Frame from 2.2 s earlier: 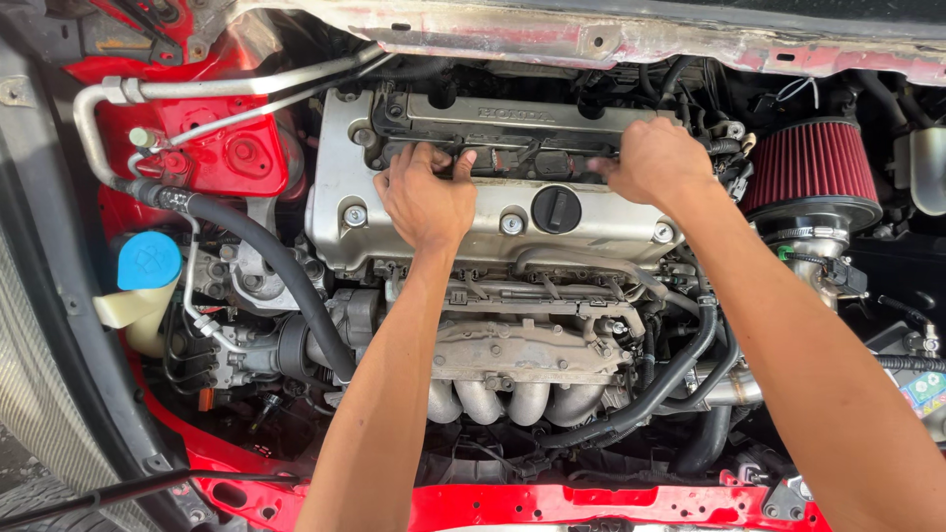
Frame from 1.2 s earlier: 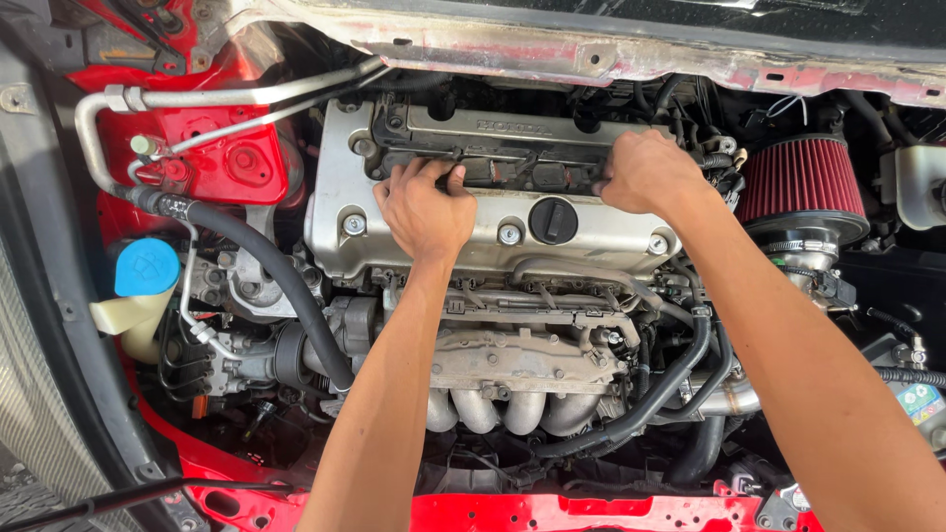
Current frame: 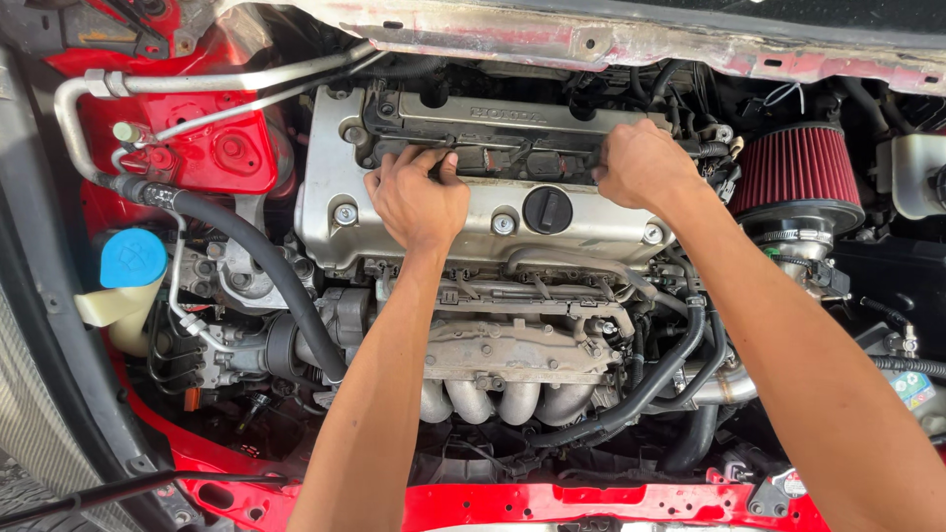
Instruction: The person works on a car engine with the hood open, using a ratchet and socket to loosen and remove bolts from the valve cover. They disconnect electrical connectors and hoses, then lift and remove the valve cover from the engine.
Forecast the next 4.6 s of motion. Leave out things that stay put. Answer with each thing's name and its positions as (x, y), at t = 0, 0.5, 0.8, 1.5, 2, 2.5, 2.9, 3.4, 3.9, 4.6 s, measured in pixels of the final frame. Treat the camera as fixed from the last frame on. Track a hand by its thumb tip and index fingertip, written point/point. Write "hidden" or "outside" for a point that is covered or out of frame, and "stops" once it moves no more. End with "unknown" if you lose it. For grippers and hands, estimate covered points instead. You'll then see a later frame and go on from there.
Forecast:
left hand: (452, 156)/(446, 156) (454, 155)/(447, 151) (461, 159)/(444, 163) (456, 155)/(446, 160) (459, 159)/(441, 160) (463, 173)/(435, 163) (459, 158)/(437, 159) (454, 162)/(433, 167) (453, 166)/(439, 166) (340, 118)/(342, 111)
right hand: (601, 173)/(612, 166) (592, 175)/(620, 159) (596, 176)/(617, 167) (605, 117)/(612, 122) (590, 155)/(592, 162) (585, 159)/(589, 168) (584, 161)/(589, 169) stops

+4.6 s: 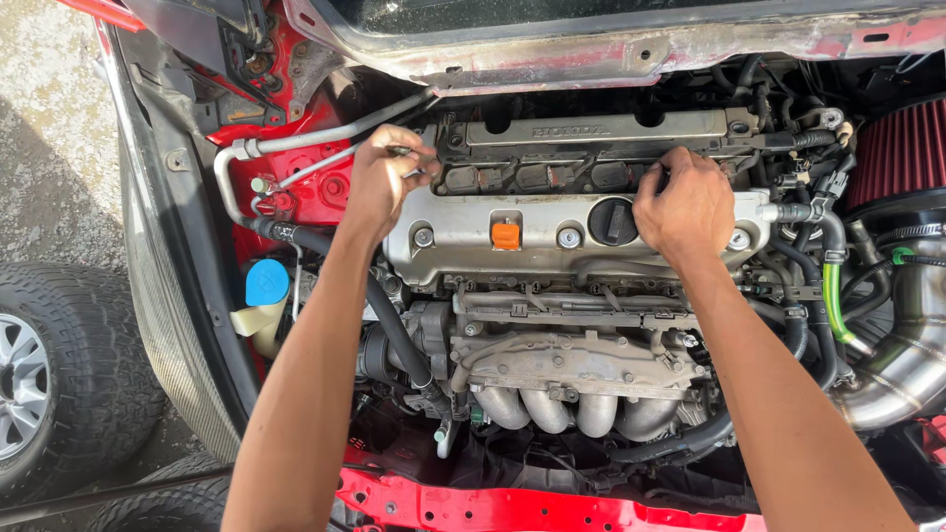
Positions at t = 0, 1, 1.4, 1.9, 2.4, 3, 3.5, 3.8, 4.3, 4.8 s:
left hand: (418, 152)/(420, 146) (429, 184)/(434, 168) (438, 190)/(437, 173) (443, 194)/(433, 177) (438, 196)/(431, 182) (442, 195)/(432, 181) (436, 193)/(429, 181) (432, 194)/(425, 185) (438, 192)/(439, 181) (430, 192)/(426, 182)

